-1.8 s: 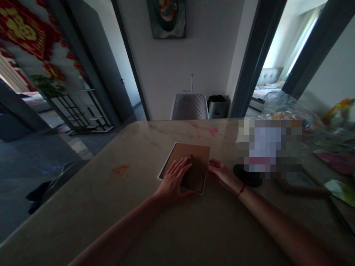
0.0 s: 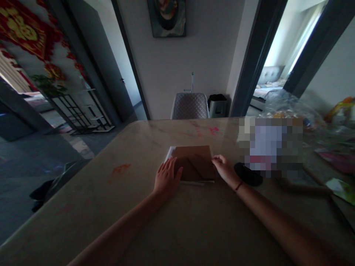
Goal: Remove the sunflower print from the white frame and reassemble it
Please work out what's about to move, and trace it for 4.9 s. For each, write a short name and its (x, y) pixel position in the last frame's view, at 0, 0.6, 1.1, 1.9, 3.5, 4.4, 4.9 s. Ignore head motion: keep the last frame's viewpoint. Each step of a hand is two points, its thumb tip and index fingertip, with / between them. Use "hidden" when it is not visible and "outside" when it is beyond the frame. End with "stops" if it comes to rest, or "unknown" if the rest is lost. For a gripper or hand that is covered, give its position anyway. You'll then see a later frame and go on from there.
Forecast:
brown backing board: (192, 163) (190, 164) (190, 164) (186, 163) (214, 149) (210, 146) (210, 146)
left hand: (180, 168)/(177, 158) (182, 170)/(178, 160) (181, 168)/(177, 159) (173, 164)/(171, 157) (180, 171)/(180, 165) (180, 171)/(182, 168) (177, 171)/(178, 166)

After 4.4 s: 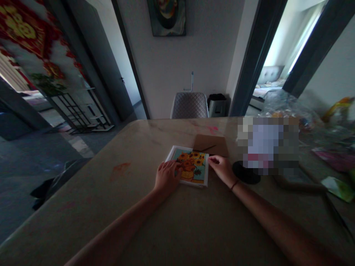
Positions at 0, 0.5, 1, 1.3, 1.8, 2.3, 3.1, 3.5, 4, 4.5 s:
white picture frame: (186, 166) (189, 167) (190, 169) (187, 172) (191, 173) (185, 178) (185, 176) (182, 176) (182, 176) (184, 173)
brown backing board: (211, 146) (211, 146) (211, 146) (211, 146) (211, 146) (217, 145) stops
sunflower print: (189, 166) (190, 167) (190, 169) (188, 171) (192, 172) (185, 177) (193, 167) (185, 172) stops
left hand: (180, 169)/(181, 166) (177, 169)/(178, 164) (171, 166)/(171, 159) (167, 163)/(166, 158) (171, 168)/(171, 160) (167, 168)/(172, 162) (165, 159)/(168, 159) (159, 157)/(164, 157) (164, 164)/(165, 158) (166, 165)/(168, 158)
right hand: (209, 160)/(207, 161) (207, 159)/(206, 160) (205, 160)/(208, 151) (202, 163)/(199, 156) (208, 157)/(205, 158) (214, 160)/(218, 153) (207, 160)/(207, 161) (202, 162)/(202, 165) (200, 164)/(201, 161) (200, 167)/(199, 168)

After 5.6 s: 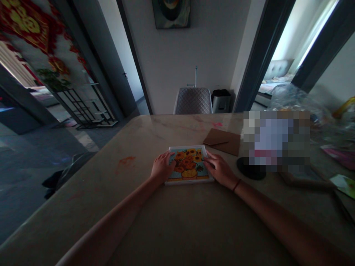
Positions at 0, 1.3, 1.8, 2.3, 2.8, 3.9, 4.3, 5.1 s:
sunflower print: (188, 164) (187, 161) (188, 151) (191, 158) (195, 152) (191, 151) (196, 143) (192, 153)
left hand: (174, 161)/(174, 154) (192, 184)/(193, 160) (179, 156)/(185, 149) (188, 172)/(196, 159) (174, 150)/(172, 143) (175, 157)/(172, 155) (187, 168)/(183, 152) (175, 162)/(183, 154)
right hand: (205, 163)/(202, 159) (203, 165)/(198, 159) (207, 160)/(203, 153) (207, 156)/(209, 145) (212, 151)/(210, 137) (210, 155)/(210, 156) (213, 152)/(214, 152) (209, 156)/(206, 151)

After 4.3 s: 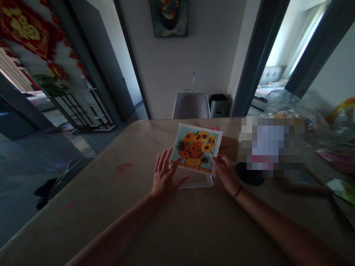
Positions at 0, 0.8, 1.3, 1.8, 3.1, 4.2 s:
sunflower print: (195, 149) (192, 159) (198, 166) (193, 161) (192, 162) (187, 160)
left hand: (186, 175)/(182, 158) (174, 169)/(182, 161) (179, 175)/(185, 168) (174, 166)/(167, 153) (163, 160)/(163, 158) (167, 160)/(168, 164)
right hand: (212, 158)/(213, 158) (208, 163)/(205, 157) (209, 162)/(206, 162) (212, 159)/(209, 160) unknown

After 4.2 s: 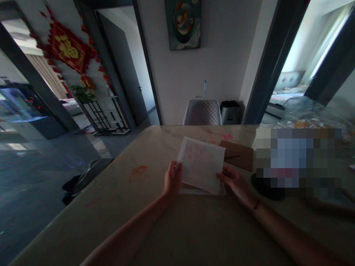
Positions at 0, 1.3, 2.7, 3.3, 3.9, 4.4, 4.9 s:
sunflower print: (201, 166) (202, 173) stops
left hand: (181, 165)/(182, 169) (180, 174)/(180, 174) (188, 173)/(188, 168) (193, 179)/(190, 167) (195, 180)/(189, 167) (188, 171)/(186, 163) (188, 171)/(186, 165)
right hand: (218, 174)/(216, 169) (219, 172)/(218, 170) (215, 178)/(213, 172) (220, 172)/(216, 169) (221, 172)/(217, 170) (222, 157)/(224, 147) (219, 157)/(235, 150)

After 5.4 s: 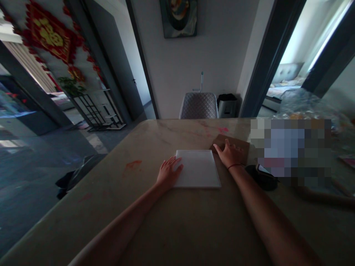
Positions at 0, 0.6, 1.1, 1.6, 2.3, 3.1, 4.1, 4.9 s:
brown backing board: (231, 149) (229, 142) (198, 152) (192, 164) (196, 167) (197, 165) (202, 165) (197, 162)
left hand: (182, 165)/(181, 159) (181, 166)/(181, 160) (175, 164)/(179, 158) (173, 163)/(172, 154) (174, 165)/(178, 159) (179, 159)/(179, 158) (181, 162)/(185, 160) (178, 160)/(175, 154)
right hand: (216, 146)/(228, 140) (236, 145)/(235, 143) (208, 150)/(202, 145) (204, 160)/(197, 157) (206, 159)/(201, 157) (210, 160)/(203, 156) (212, 159)/(212, 150) (213, 155)/(212, 151)

